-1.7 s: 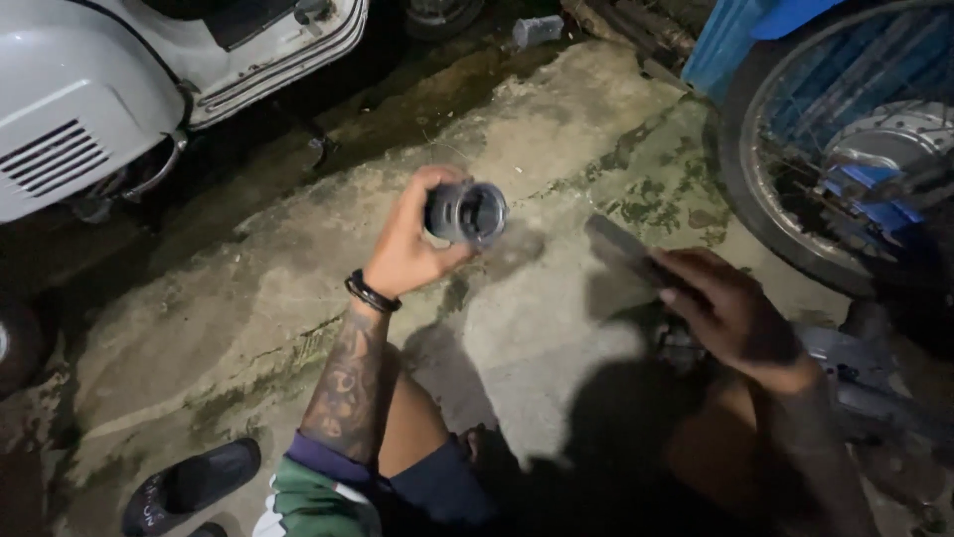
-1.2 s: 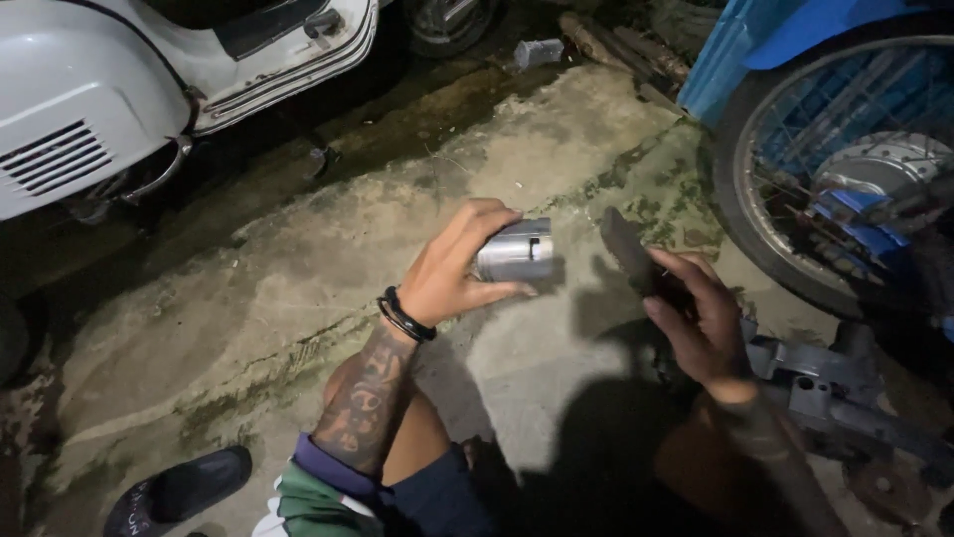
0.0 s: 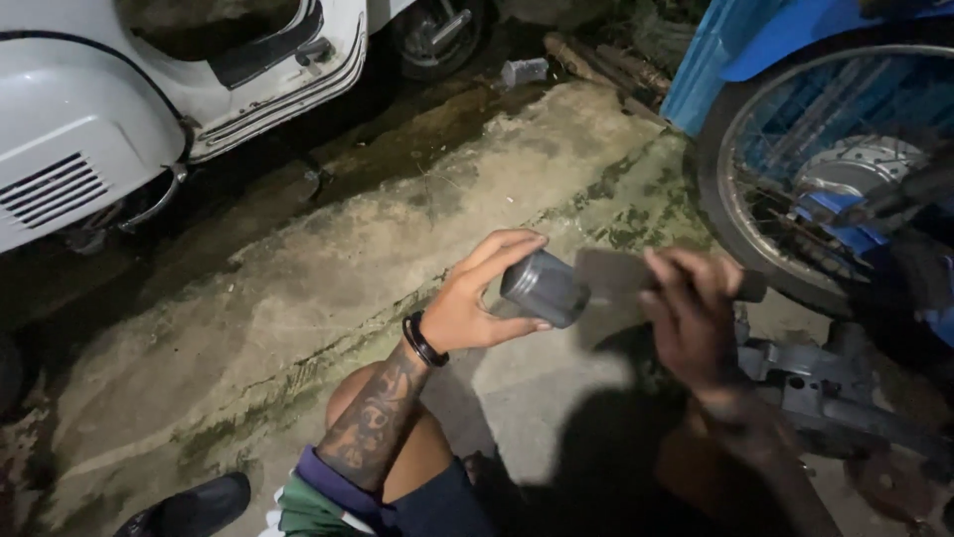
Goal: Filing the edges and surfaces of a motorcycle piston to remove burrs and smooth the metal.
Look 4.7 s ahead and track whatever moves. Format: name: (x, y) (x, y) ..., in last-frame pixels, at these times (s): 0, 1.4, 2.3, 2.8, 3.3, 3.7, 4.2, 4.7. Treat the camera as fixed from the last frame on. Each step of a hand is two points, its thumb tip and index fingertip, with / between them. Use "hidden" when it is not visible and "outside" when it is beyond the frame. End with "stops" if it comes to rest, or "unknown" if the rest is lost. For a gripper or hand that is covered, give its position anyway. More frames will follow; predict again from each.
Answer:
silver metal piston: (544, 289) (529, 264) (536, 289) (538, 297) (543, 302) (536, 295) (536, 297) (532, 287)
dark flat file: (668, 279) (645, 287) (610, 312) (619, 293) (624, 289) (598, 312) (618, 287) (589, 319)
left hand: (547, 322)/(543, 241) (496, 263)/(531, 224) (509, 296)/(516, 244) (510, 301)/(520, 246) (521, 312)/(526, 250) (506, 296)/(517, 247) (507, 285)/(522, 244) (507, 284)/(518, 242)
right hand: (640, 296)/(639, 255) (627, 307)/(625, 261) (593, 328)/(583, 288) (601, 316)/(593, 277) (607, 310)/(600, 271) (588, 326)/(576, 292) (595, 311)/(586, 273) (585, 336)/(565, 301)

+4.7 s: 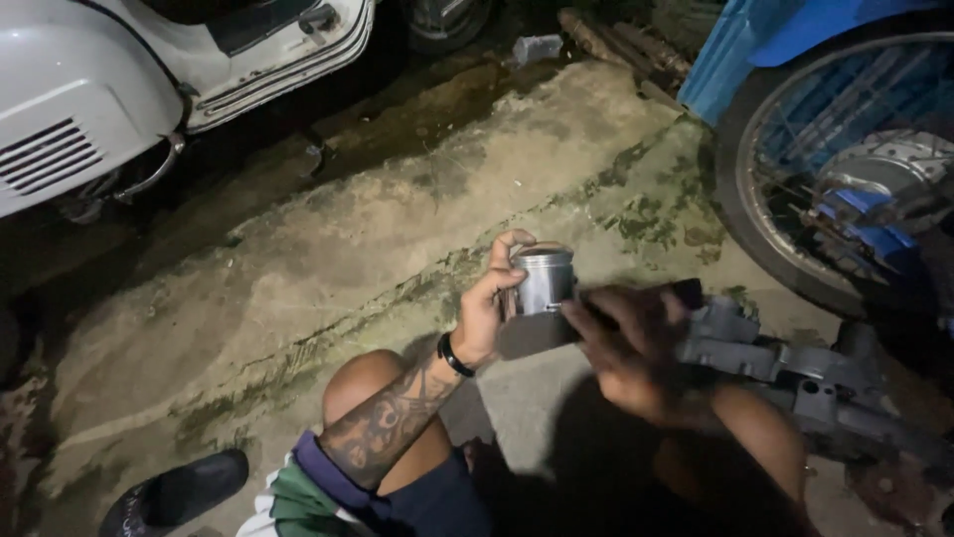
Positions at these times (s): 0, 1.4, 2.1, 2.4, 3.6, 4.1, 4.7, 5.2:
silver metal piston: (543, 280) (498, 265) (494, 258) (500, 264) (498, 260) (533, 262) (541, 273) (545, 274)
dark flat file: (599, 316) (704, 262) (715, 239) (705, 239) (701, 240) (632, 279) (618, 286) (630, 278)
left hand: (518, 277)/(530, 234) (462, 238)/(500, 208) (458, 233)/(490, 202) (461, 242)/(493, 206) (459, 240)/(490, 204) (509, 248)/(516, 212) (518, 247)/(529, 226) (525, 243)/(550, 226)
right hand: (594, 333)/(577, 297) (702, 252)/(711, 216) (718, 259)/(725, 210) (710, 260)/(715, 213) (708, 261)/(710, 217) (624, 287)/(624, 251) (604, 299)/(598, 260) (608, 296)/(599, 260)

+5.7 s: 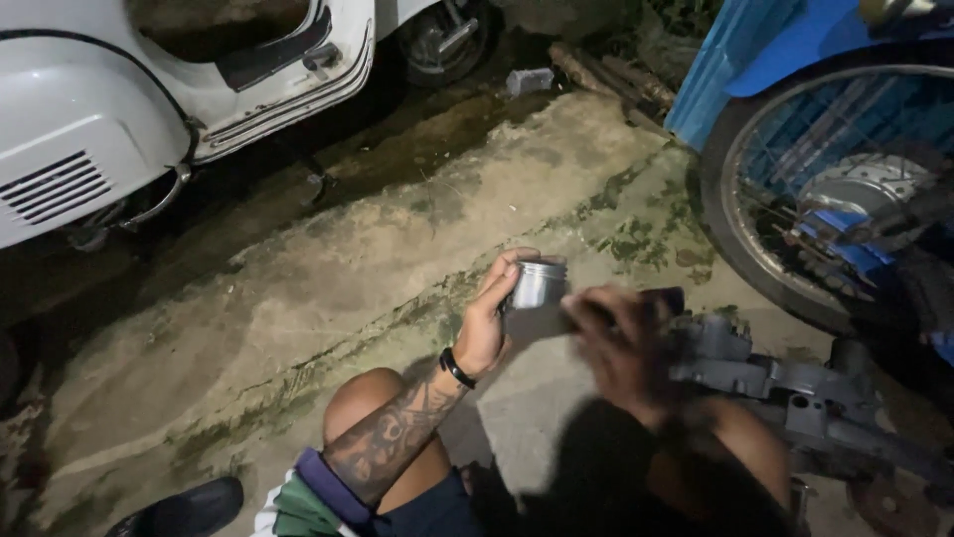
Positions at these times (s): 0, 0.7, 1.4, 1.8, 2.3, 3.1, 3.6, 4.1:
silver metal piston: (537, 291) (536, 295) (526, 296) (526, 302) (526, 314) (513, 316) (514, 310) (527, 306)
dark flat file: (593, 315) (591, 318) (611, 300) (619, 289) (597, 315) (590, 310) (597, 297) (586, 302)
left hand: (519, 267)/(542, 248) (517, 266)/(541, 251) (501, 254)/(532, 257) (511, 279)/(541, 262) (482, 273)/(530, 264) (487, 280)/(516, 276) (487, 272)/(517, 275) (507, 282)/(526, 277)
right hand: (578, 323)/(572, 289) (569, 332)/(558, 299) (580, 320)/(567, 289) (594, 307)/(582, 281) (587, 330)/(572, 293) (589, 331)/(572, 292) (588, 319)/(575, 283) (583, 317)/(566, 283)

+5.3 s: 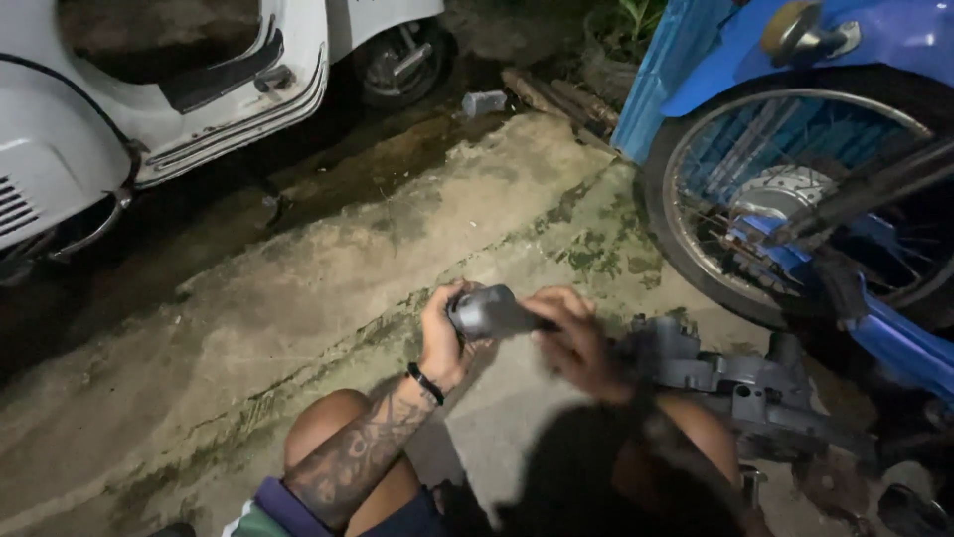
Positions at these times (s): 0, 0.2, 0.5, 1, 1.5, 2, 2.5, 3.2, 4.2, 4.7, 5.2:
silver metal piston: (481, 312) (483, 309) (479, 309) (475, 305) (478, 307) (477, 313) (479, 308) (481, 314) (467, 300) (460, 289) (462, 287)
dark flat file: (534, 319) (536, 320) (534, 327) (543, 306) (539, 330) (536, 327) (549, 304) (537, 325) (502, 315) (502, 317) (516, 299)
left hand: (456, 275)/(473, 285) (452, 274)/(468, 282) (450, 271)/(466, 282) (444, 270)/(463, 278) (446, 274)/(467, 280) (453, 278)/(477, 286) (448, 270)/(476, 280) (452, 271)/(483, 284) (433, 255)/(449, 268) stops
right hand: (532, 334)/(521, 300) (534, 336)/(524, 301) (531, 339)/(522, 304) (536, 326)/(528, 293) (531, 344)/(524, 309) (535, 341)/(529, 305) (549, 329)/(542, 291) (540, 337)/(533, 300) (519, 326)/(512, 292) (506, 337)/(498, 296) (514, 323)/(506, 285)

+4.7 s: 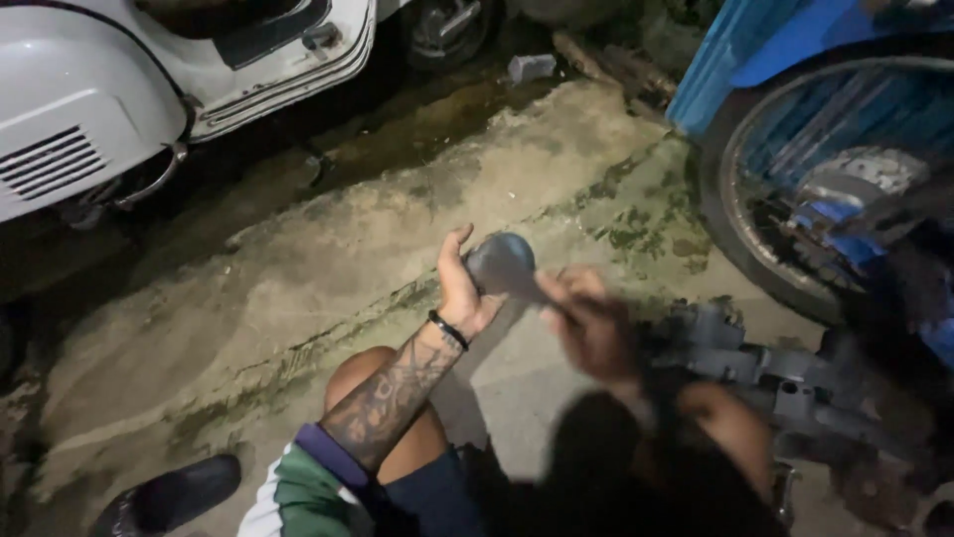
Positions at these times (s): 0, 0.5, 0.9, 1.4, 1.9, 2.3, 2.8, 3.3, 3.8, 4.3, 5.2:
silver metal piston: (501, 264) (502, 262) (502, 267) (507, 276) (517, 268) (523, 266) (509, 272) (514, 278) (516, 272) (504, 271) (518, 286)
dark flat file: (543, 295) (558, 278) (581, 274) (601, 275) (568, 306) (561, 297) (602, 272) (592, 298) (593, 296) (579, 305) (582, 291)
left hand: (470, 226)/(490, 245) (468, 228)/(491, 244) (466, 224)/(502, 242) (468, 229)/(513, 249) (486, 232)/(522, 243) (502, 233)/(517, 240) (486, 237)/(511, 243) (495, 246)/(516, 254) (494, 245)/(514, 252) (479, 244)/(495, 248) (496, 247)/(513, 254)
right hand: (545, 316)/(540, 273) (555, 302)/(550, 263) (575, 303)/(578, 259) (593, 307)/(597, 269) (571, 332)/(568, 291) (567, 313)/(567, 269) (606, 296)/(603, 258) (572, 315)/(562, 277) (577, 309)/(568, 273) (568, 315)/(558, 277) (588, 307)/(589, 265)

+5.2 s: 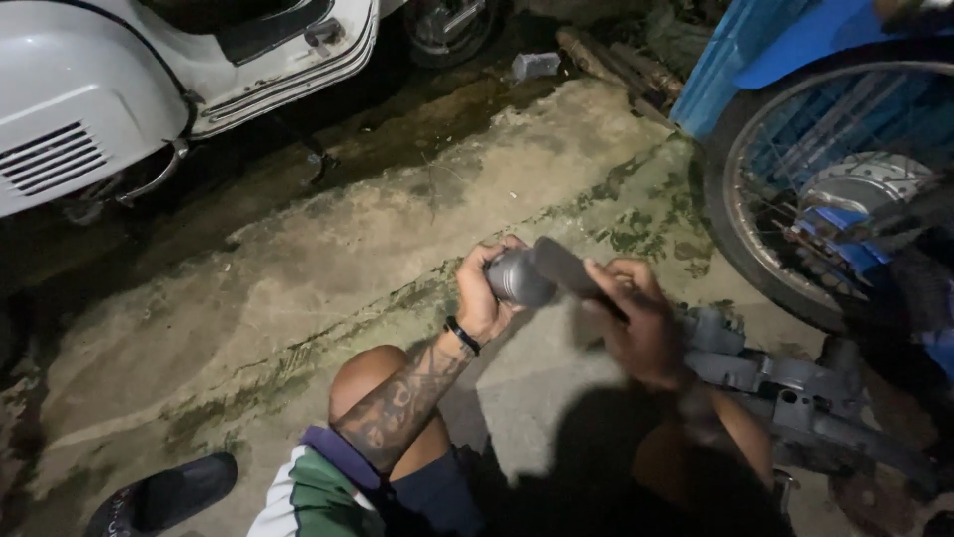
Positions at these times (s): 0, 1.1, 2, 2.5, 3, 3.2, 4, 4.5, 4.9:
silver metal piston: (520, 277) (545, 253) (549, 264) (553, 271) (557, 271) (560, 273) (567, 267) (572, 277) (544, 262)
dark flat file: (583, 282) (615, 275) (635, 257) (616, 262) (619, 257) (620, 255) (637, 245) (637, 247) (702, 241)
left hand: (498, 240)/(514, 246) (522, 241)/(534, 236) (522, 261)/(552, 232) (525, 261)/(551, 227) (538, 270)/(547, 226) (546, 266)/(551, 225) (563, 263)/(560, 229) (568, 270)/(568, 237) (520, 255)/(545, 206)
right hand: (590, 298)/(590, 255) (591, 291)/(590, 256) (603, 277)/(592, 253) (595, 281)/(580, 246) (603, 274)/(594, 238) (609, 268)/(603, 231) (615, 263)/(608, 225) (616, 261)/(611, 224) (698, 248)/(710, 211)

